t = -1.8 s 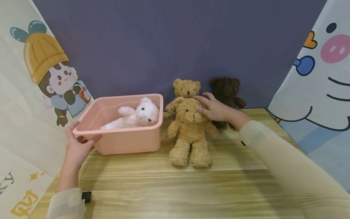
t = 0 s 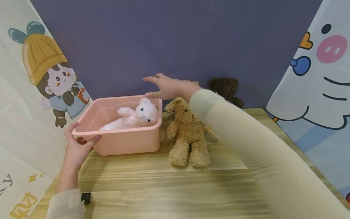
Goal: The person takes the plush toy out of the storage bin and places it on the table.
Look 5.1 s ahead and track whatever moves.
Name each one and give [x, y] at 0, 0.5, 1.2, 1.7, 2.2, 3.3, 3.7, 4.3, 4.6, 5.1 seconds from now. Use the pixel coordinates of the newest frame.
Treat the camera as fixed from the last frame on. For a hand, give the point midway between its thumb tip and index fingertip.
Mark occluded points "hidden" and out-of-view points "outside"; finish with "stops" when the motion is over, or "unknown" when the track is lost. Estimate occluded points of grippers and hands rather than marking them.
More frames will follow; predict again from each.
white teddy bear: [135, 119] [135, 119] [127, 121] [124, 119] [125, 120] [131, 114] [133, 109] [136, 97] [140, 91] [153, 78]
right hand: [144, 87] [133, 103] [123, 112] [125, 110] [120, 114] [123, 98] [125, 93] [133, 77] [143, 66] [167, 49]

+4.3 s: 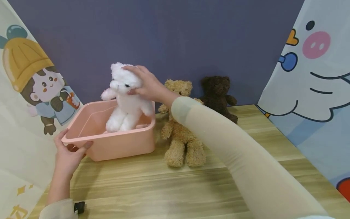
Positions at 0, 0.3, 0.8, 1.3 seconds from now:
white teddy bear: [129, 99] [132, 93] [146, 79] [172, 72]
right hand: [125, 79] [134, 68] [159, 50] [190, 40]

